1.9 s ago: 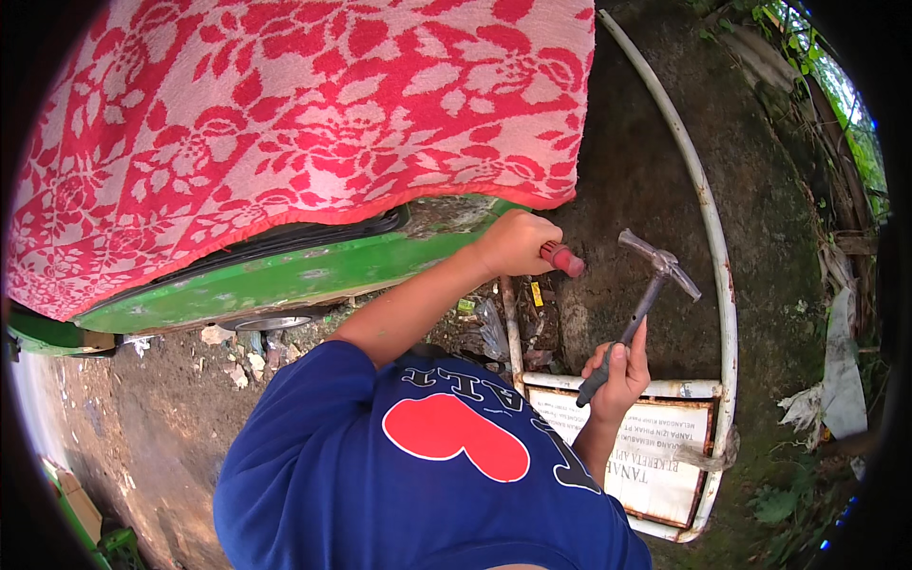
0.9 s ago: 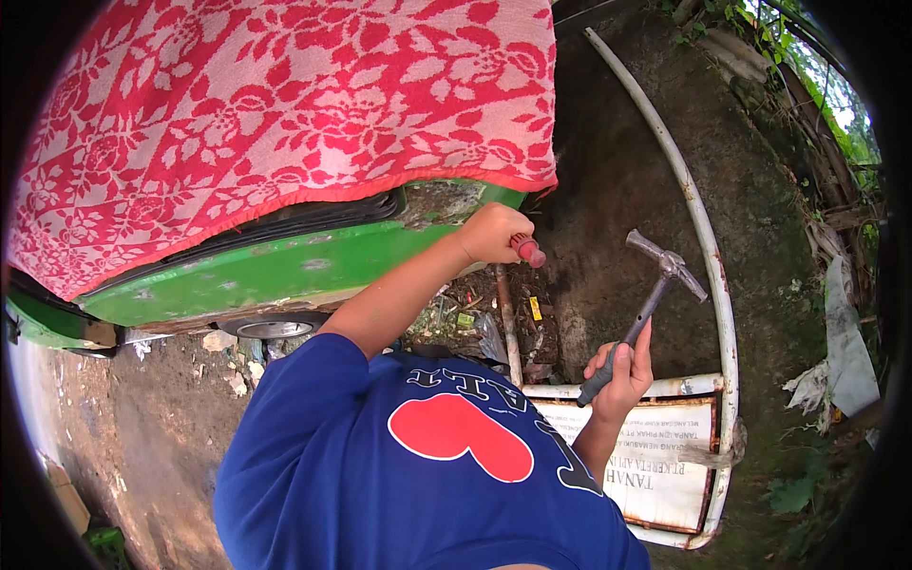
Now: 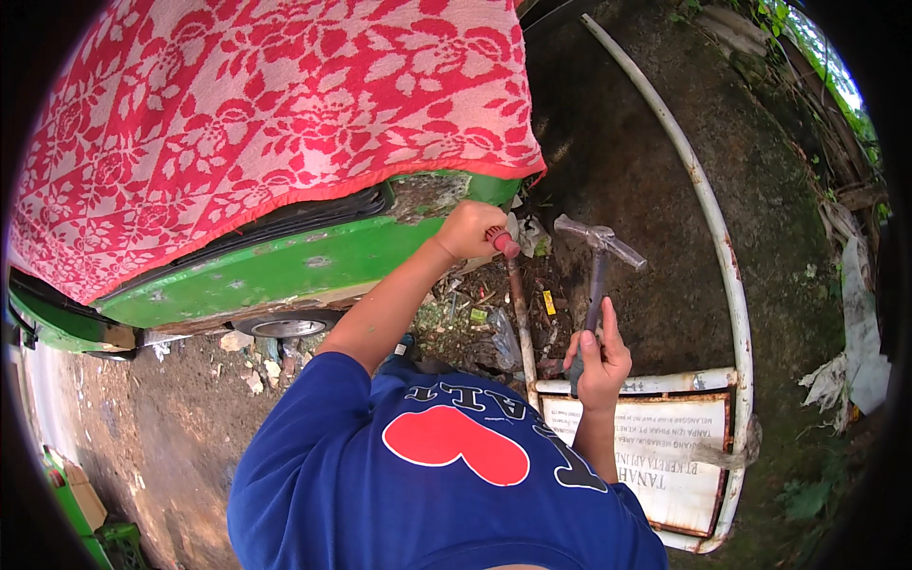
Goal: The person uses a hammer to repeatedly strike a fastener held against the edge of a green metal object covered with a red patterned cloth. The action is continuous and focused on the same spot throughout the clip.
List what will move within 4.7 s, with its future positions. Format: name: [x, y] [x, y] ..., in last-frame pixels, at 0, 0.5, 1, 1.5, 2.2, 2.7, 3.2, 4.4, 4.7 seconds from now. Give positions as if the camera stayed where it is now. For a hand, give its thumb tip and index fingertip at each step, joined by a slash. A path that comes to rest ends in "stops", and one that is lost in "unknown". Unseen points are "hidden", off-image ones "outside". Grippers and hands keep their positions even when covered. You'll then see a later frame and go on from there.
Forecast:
metal hammer with grey grip: [597, 281] [539, 272] [574, 262] [588, 245] [606, 244] [608, 254] [603, 257] [596, 276] [602, 275]
red-handled screwdriver: [497, 238] [509, 226] [507, 211] [512, 199] [500, 219] [505, 243] [509, 236] [495, 248] [497, 235]
left hand: [502, 244]/[494, 235] [513, 234]/[501, 225] [519, 220]/[498, 212] [524, 209]/[506, 203] [509, 222]/[495, 217] [506, 249]/[500, 235] [509, 244]/[502, 230] [496, 254]/[493, 241] [502, 242]/[495, 231]
right hand: [584, 337]/[600, 301] [548, 327]/[555, 293] [574, 320]/[590, 283] [578, 295]/[596, 259] [572, 292]/[593, 255] [585, 298]/[605, 268] [582, 302]/[602, 272] [575, 320]/[593, 288] [573, 325]/[595, 289]

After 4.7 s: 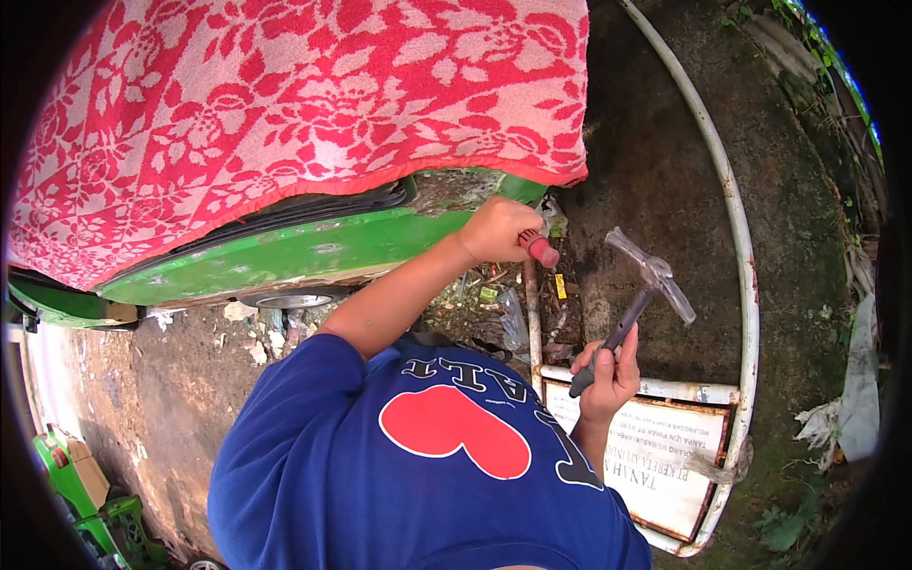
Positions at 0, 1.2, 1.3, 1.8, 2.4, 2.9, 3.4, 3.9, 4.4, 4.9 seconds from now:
metal hammer with grey grip: [637, 305] [642, 290] [576, 273] [647, 342] [634, 310] [612, 321] [608, 319] [602, 315] [620, 348] [623, 327]
red-handled screwdriver: [529, 241] [536, 219] [540, 228] [531, 231] [509, 263] [501, 269] [510, 265] [513, 259] [525, 248] [533, 241]
left hand: [533, 249]/[528, 237] [545, 231]/[532, 217] [546, 236]/[531, 222] [541, 241]/[526, 229] [521, 263]/[508, 255] [518, 260]/[500, 257] [525, 252]/[507, 251] [527, 255]/[513, 247] [534, 253]/[527, 243] [534, 248]/[530, 237]
right hand: [600, 352]/[628, 318] [597, 330]/[615, 292] [578, 331]/[591, 294] [599, 360]/[627, 328] [603, 353]/[624, 321] [591, 360]/[608, 328] [590, 359]/[605, 326] [584, 359]/[600, 326] [582, 371]/[606, 347] [582, 358]/[606, 329]

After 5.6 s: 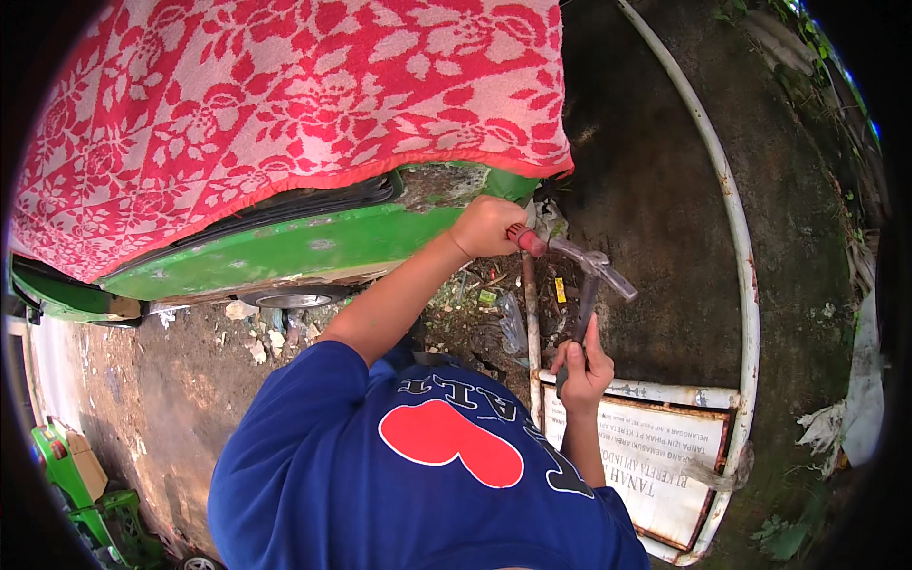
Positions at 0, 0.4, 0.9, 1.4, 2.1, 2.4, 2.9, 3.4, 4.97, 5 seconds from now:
metal hammer with grey grip: [587, 298] [597, 302] [614, 304] [605, 293] [569, 313] [589, 329] [601, 320] [610, 309] [643, 307] [637, 302]
red-handled screwdriver: [519, 235] [523, 226] [488, 247] [512, 251] [520, 242] [523, 242] [531, 233] [530, 228] [495, 243] [494, 245]
left hand: [519, 236]/[513, 227] [524, 235]/[515, 224] [499, 252]/[487, 243] [522, 253]/[508, 242] [521, 248]/[516, 235] [524, 248]/[517, 234] [527, 239]/[524, 229] [527, 239]/[523, 227] [499, 254]/[488, 241] [501, 257]/[490, 243]
right hand: [573, 344]/[588, 311] [578, 349]/[600, 313] [583, 346]/[605, 310] [583, 339]/[602, 305] [564, 361]/[583, 329] [562, 364]/[583, 333] [575, 362]/[600, 331] [582, 350]/[603, 317] [609, 352]/[630, 318] [605, 350]/[625, 316]

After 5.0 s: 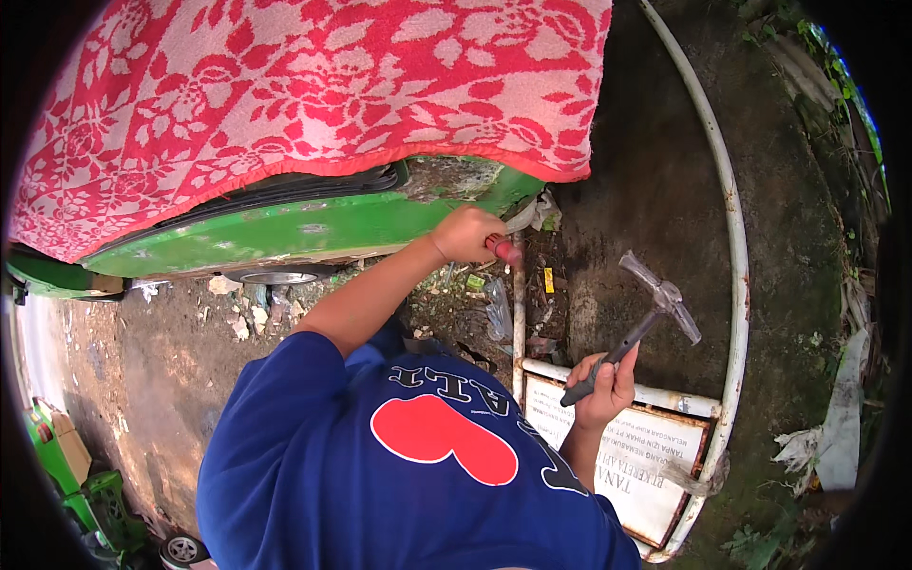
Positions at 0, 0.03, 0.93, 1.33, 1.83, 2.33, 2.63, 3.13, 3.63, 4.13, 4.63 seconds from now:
metal hammer with grey grip: [643, 326] [637, 321] [605, 315] [602, 311] [601, 309] [596, 310] [594, 310] [592, 282] [608, 297] [598, 297] [639, 349]
red-handled screwdriver: [496, 244] [495, 246] [500, 257] [502, 256] [505, 256] [502, 255] [507, 252] [495, 204] [506, 270] [509, 255] [530, 232]
left hand: [499, 255]/[490, 241] [500, 259]/[491, 244] [517, 248]/[499, 244] [516, 256]/[506, 247] [519, 247]/[501, 245] [517, 248]/[498, 243] [521, 248]/[503, 242] [512, 219]/[496, 210] [519, 265]/[502, 257] [521, 256]/[508, 247] [535, 242]/[524, 228]
right hand: [605, 367]/[628, 336] [601, 365]/[623, 333] [583, 359]/[601, 326] [582, 357]/[599, 324] [580, 356]/[598, 322] [577, 357]/[593, 323] [574, 358]/[590, 325] [580, 338]/[598, 301] [583, 346]/[605, 309] [580, 349]/[601, 313] [589, 380]/[620, 351]

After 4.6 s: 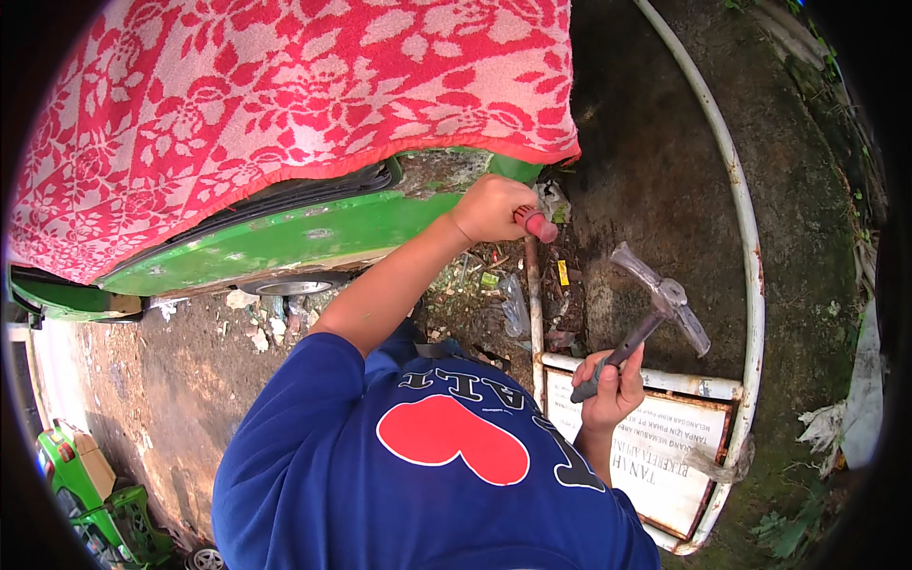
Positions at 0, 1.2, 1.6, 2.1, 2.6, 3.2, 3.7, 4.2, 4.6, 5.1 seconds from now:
metal hammer with grey grip: [646, 328] [610, 280] [643, 295] [617, 322] [603, 316] [591, 310] [590, 303] [597, 315] [585, 319] [544, 332]
red-handled screwdriver: [526, 218] [542, 208] [533, 249] [541, 243] [545, 239] [537, 240] [549, 229] [537, 243] [533, 252] [531, 258]
left hand: [532, 227]/[519, 214] [536, 221]/[529, 209] [524, 253]/[522, 243] [540, 257]/[539, 240] [536, 241]/[538, 236] [535, 247]/[530, 238] [541, 234]/[535, 226] [531, 246]/[526, 236] [527, 255]/[522, 245] [522, 259]/[520, 249]
right hand: [597, 364]/[625, 330] [597, 333]/[619, 298] [614, 336]/[637, 305] [593, 353]/[612, 329] [587, 336]/[603, 315] [581, 327]/[595, 307] [580, 317]/[587, 296] [591, 330]/[600, 310] [581, 336]/[589, 316] [546, 349]/[560, 331]

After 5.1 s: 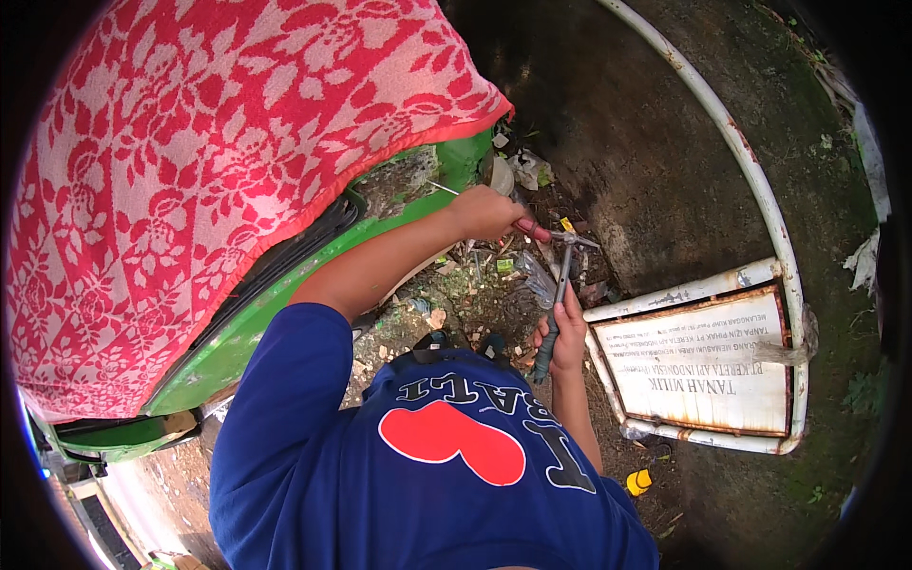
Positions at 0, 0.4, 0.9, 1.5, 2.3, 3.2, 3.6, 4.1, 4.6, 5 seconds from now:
metal hammer with grey grip: [561, 288] [581, 306] [578, 310] [563, 300] [564, 292] [582, 284] [551, 281] [582, 283] [574, 271] [573, 254]
red-handled screwdriver: [519, 224] [529, 219] [528, 225] [529, 219] [528, 217] [525, 211] [521, 217] [469, 243] [382, 255] [373, 260]
left hand: [511, 229]/[504, 221] [516, 226]/[513, 218] [518, 229]/[512, 221] [516, 226]/[513, 217] [518, 224]/[513, 215] [516, 217]/[508, 210] [513, 220]/[507, 213] [466, 244]/[470, 231] [404, 240]/[406, 230] [400, 238]/[399, 232]
right hand: [569, 303]/[576, 281] [565, 319]/[576, 296] [564, 324]/[577, 302] [564, 318]/[574, 297] [568, 305]/[580, 286] [574, 292]/[581, 274] [554, 296]/[560, 273] [578, 303]/[583, 280] [571, 293]/[576, 265] [567, 274]/[556, 270]

